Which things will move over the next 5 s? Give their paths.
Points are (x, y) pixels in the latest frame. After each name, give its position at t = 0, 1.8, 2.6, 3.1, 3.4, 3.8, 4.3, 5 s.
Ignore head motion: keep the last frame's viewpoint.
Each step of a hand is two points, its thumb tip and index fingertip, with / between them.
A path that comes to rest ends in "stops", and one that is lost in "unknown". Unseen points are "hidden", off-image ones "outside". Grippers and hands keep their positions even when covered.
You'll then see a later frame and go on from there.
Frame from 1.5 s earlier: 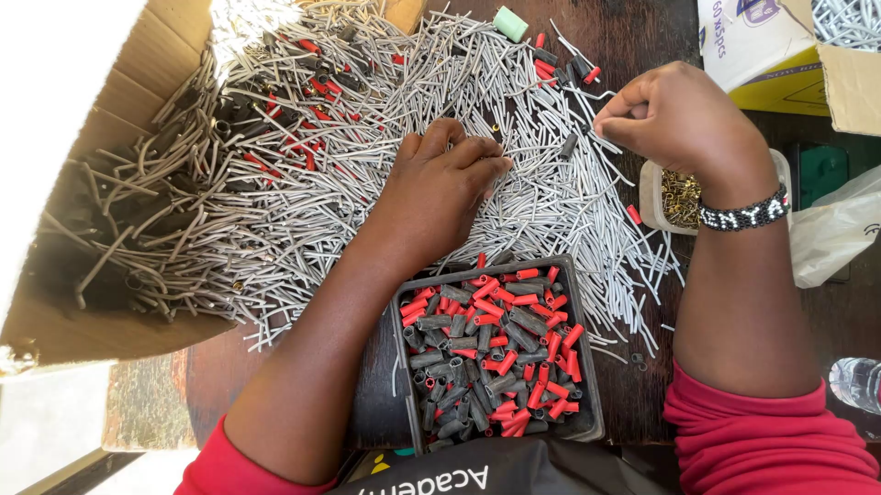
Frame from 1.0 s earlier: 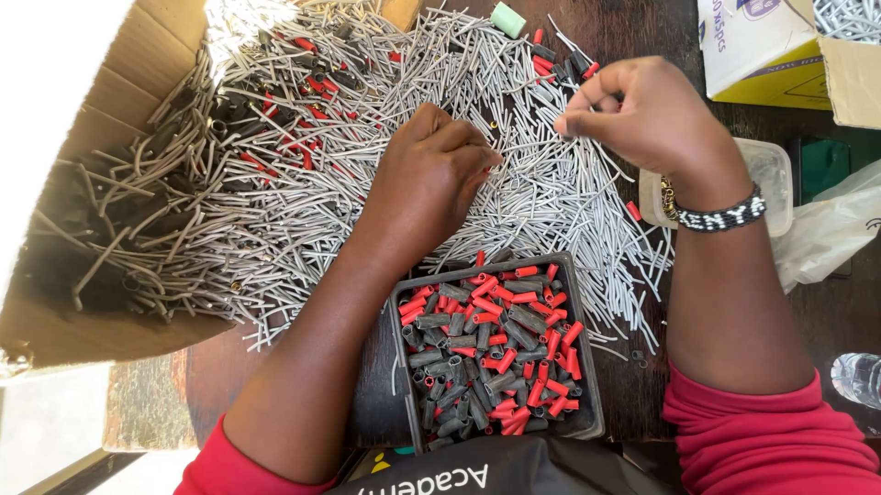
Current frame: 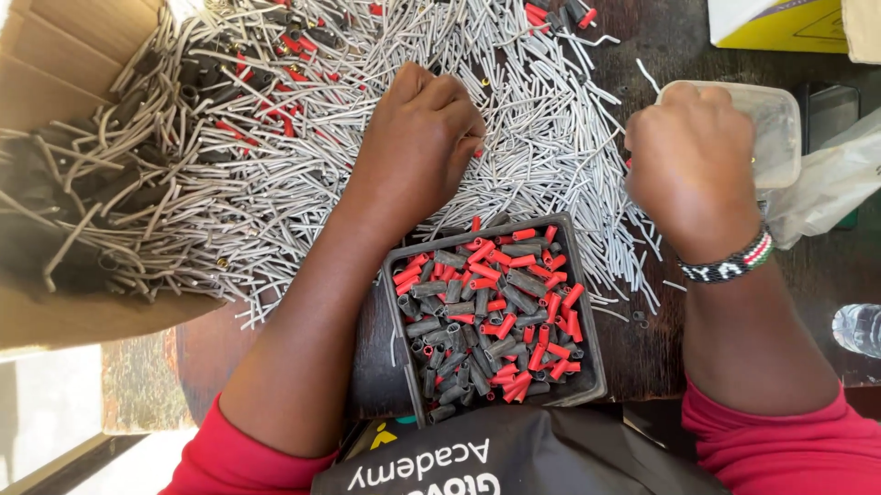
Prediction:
small red plastic sleeve: (629, 164) (591, 229) hidden hidden hidden hidden hidden hidden
left hand: (482, 141)/(476, 137) (452, 162)/(426, 194) (478, 362)/(479, 348) (409, 351)/(386, 283) (496, 438)/(430, 288) (523, 446)/(443, 278) (523, 460)/(430, 274) (545, 413)/(480, 278)
right hand: (655, 148)/(652, 151) (593, 236)/(550, 245) (553, 255)/(539, 233) (441, 377)/(392, 298) (444, 417)/(406, 331) (488, 411)/(456, 346) (507, 404)/(463, 325) (598, 284)/(595, 282)

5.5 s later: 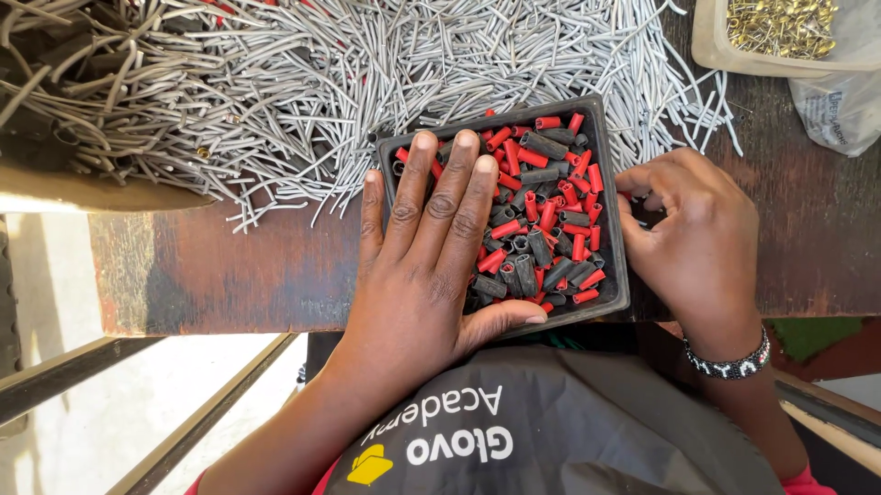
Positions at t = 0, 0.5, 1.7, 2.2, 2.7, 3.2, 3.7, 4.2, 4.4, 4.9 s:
black square tray of red and black sleeves: (502, 220) (507, 221) (518, 239) (516, 237) (517, 231) (513, 231) (508, 234) stops
few grey wire pieces: hidden hidden (639, 61) outside outside hidden hidden hidden hidden hidden
left hand: (549, 320)/(487, 166) (543, 325)/(481, 167) (427, 251)/(363, 153) (428, 248)/(366, 154) (429, 241)/(370, 147) (422, 241)/(370, 150) (420, 243)/(365, 156) stops
right hand: (624, 187)/(621, 185) (693, 140)/(708, 133) (658, 62)/(640, 59) outside outside outside outside outside outside outside

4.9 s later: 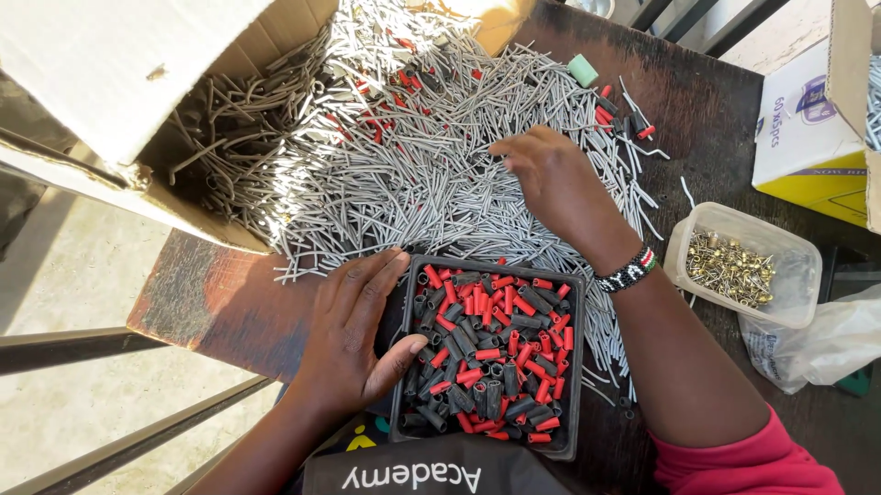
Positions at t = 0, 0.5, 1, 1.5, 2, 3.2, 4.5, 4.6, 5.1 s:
right hand: (513, 162)/(493, 148) (563, 188)/(556, 175) (551, 159)/(542, 161) (560, 157)/(549, 177) (586, 129)/(586, 129) (577, 128)/(573, 131) (558, 160)/(543, 162) (552, 162)/(539, 162) (572, 125)/(570, 129)

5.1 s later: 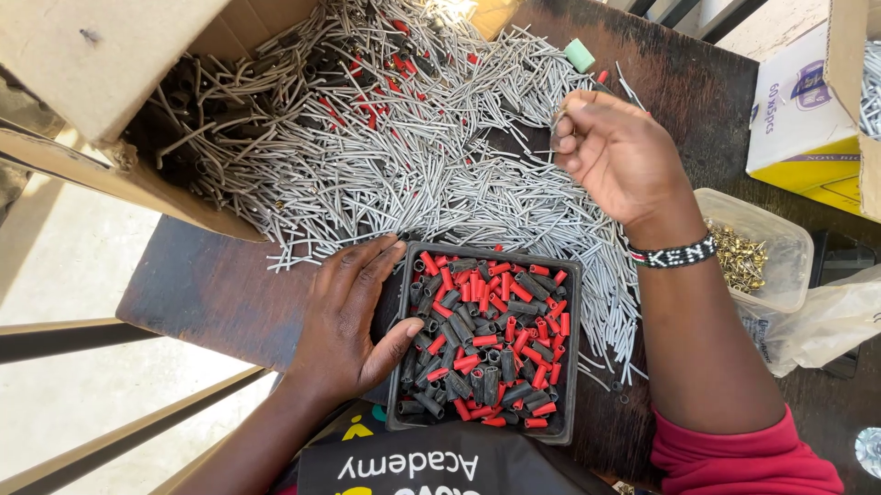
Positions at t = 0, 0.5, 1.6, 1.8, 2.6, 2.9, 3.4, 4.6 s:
right hand: (570, 108)/(567, 113) (518, 132)/(512, 129) (523, 143)/(518, 154) (532, 132)/(529, 131) (470, 187)/(468, 177) (498, 157)/(492, 152) (478, 183)/(457, 163) (507, 174)/(501, 170)

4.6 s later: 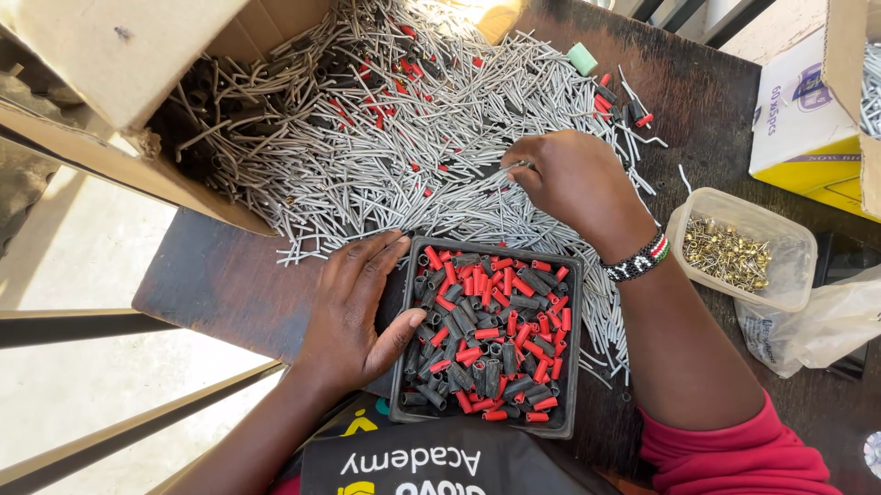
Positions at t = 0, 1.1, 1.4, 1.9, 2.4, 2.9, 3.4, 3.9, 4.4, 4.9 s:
small bunch of grey wire pieces: (515, 166) (516, 175) (534, 162) hidden hidden hidden (517, 172) (508, 140) hidden hidden
right hand: (514, 173)/(508, 169) (513, 191)/(508, 184) (536, 176)/(532, 171) (529, 180)/(510, 158) (522, 184)/(516, 163) (523, 186)/(522, 170) (525, 183)/(523, 173) (520, 152)/(522, 145) (575, 111)/(578, 128) outside

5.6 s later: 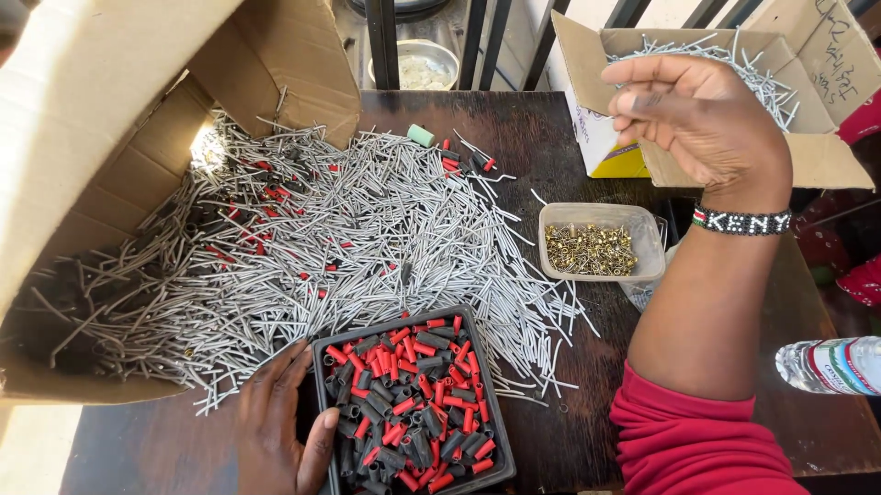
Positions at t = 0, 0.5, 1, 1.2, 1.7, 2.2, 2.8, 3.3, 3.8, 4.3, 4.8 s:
left hand: (331, 410)/(308, 350) (331, 408)/(308, 349) (331, 407)/(309, 350) (331, 407)/(308, 350) (331, 408)/(312, 349) (308, 335)/(291, 301) (356, 242)/(354, 231) (324, 232)/(321, 223) (244, 230)/(243, 206) (280, 237)/(289, 227) (254, 226)/(262, 208)
right hand: (626, 102)/(608, 77) (659, 88)/(645, 72) (694, 78)/(691, 56) (710, 76)/(705, 50) (612, 175)/(594, 174) (542, 169)/(517, 159) (390, 246)/(396, 247) (393, 244)/(401, 248) (396, 209)/(395, 212) (399, 218)/(383, 213) (404, 222)/(385, 212)

